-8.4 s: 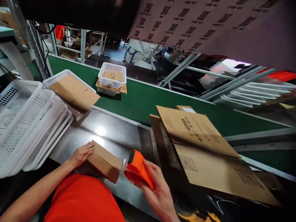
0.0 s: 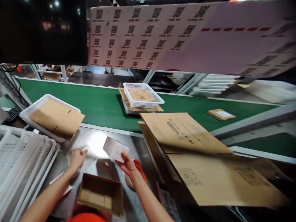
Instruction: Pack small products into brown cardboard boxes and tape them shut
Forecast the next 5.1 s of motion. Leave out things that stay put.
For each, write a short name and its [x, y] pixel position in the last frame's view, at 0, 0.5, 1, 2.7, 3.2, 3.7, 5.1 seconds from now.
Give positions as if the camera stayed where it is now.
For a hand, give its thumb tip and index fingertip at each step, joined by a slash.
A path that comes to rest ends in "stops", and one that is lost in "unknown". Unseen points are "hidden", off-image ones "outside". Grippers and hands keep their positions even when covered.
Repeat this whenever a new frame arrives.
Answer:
tall white product box: [116, 150] [126, 155] hidden [117, 189] [108, 207] outside outside
clear bubble wrap bag: [84, 158] [91, 158] [100, 157] [98, 155] [100, 163] [106, 189] [82, 207]
right hand: [121, 152]/[117, 147] [130, 165]/[126, 148] unknown

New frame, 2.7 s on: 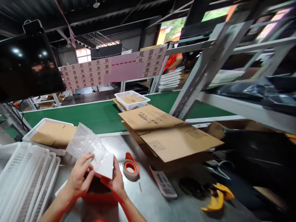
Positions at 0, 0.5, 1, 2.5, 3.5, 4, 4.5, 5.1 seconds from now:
tall white product box: [103, 164] [98, 177] [95, 192] [72, 210] outside outside outside outside
clear bubble wrap bag: [86, 144] [88, 149] [94, 164] [79, 180] [40, 196] [38, 200] [40, 199] [34, 209]
left hand: [90, 170]/[93, 172] [99, 204]/[94, 178] [88, 211]/[82, 185] outside/[65, 195] outside outside outside outside
right hand: [103, 180]/[112, 155] [97, 198]/[102, 158] [100, 172]/[100, 167] [80, 195]/[83, 204] [50, 217]/outside outside/[47, 202] outside/[38, 220] outside/[40, 221]

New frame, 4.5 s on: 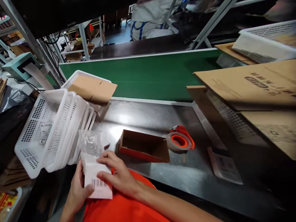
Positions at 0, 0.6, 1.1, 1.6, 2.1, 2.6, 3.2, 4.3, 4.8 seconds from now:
tall white product box: [98, 179] [92, 183] [93, 180] [97, 181] [100, 179] [100, 176] [98, 175] [97, 161] [99, 157]
clear bubble wrap bag: [92, 145] [87, 150] [92, 145] [94, 146] [95, 146] [95, 144] [89, 146] [87, 147] [90, 141]
left hand: [92, 181]/[87, 158] [84, 186]/[87, 169] [88, 183]/[84, 164] [89, 176]/[88, 164] [94, 175]/[93, 164] [86, 173]/[86, 161] [85, 178]/[86, 174] [86, 170]/[89, 170] [98, 170]/[92, 156]
right hand: [99, 172]/[96, 161] [102, 165]/[99, 163] [106, 164]/[107, 170] [109, 168]/[106, 166] [110, 165]/[108, 168] [112, 169]/[113, 173] [106, 164]/[105, 165] [99, 156]/[96, 156] [104, 155]/[102, 146]

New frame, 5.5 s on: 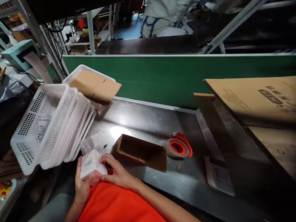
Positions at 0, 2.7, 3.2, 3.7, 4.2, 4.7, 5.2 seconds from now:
tall white product box: [92, 166] [119, 186] [118, 177] [116, 174] [115, 167] [116, 165] [117, 162]
clear bubble wrap bag: [93, 146] [120, 175] [116, 169] [114, 168] [115, 169] [117, 166] [118, 163]
right hand: [100, 180]/[99, 164] [125, 193]/[118, 183] [126, 177]/[121, 168] [125, 172]/[125, 176] [133, 171]/[134, 175] [134, 171]/[136, 177] [134, 173]/[136, 179]

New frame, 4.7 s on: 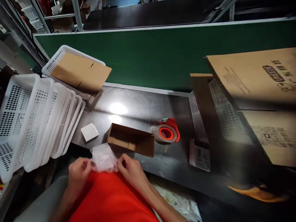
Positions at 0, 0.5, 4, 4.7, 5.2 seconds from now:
tall white product box: [103, 158] [105, 154] hidden [126, 171] [111, 164]
clear bubble wrap bag: [104, 159] [106, 155] [113, 154] [108, 155] [108, 159]
small flat white box: [89, 132] [89, 132] [109, 153] hidden hidden
left hand: [90, 165]/[92, 169] [92, 159]/[95, 163] unknown
right hand: [120, 162]/[122, 169] [121, 163]/[123, 168] [111, 175]/[110, 159] [129, 183]/[135, 160] [116, 177]/[111, 150]

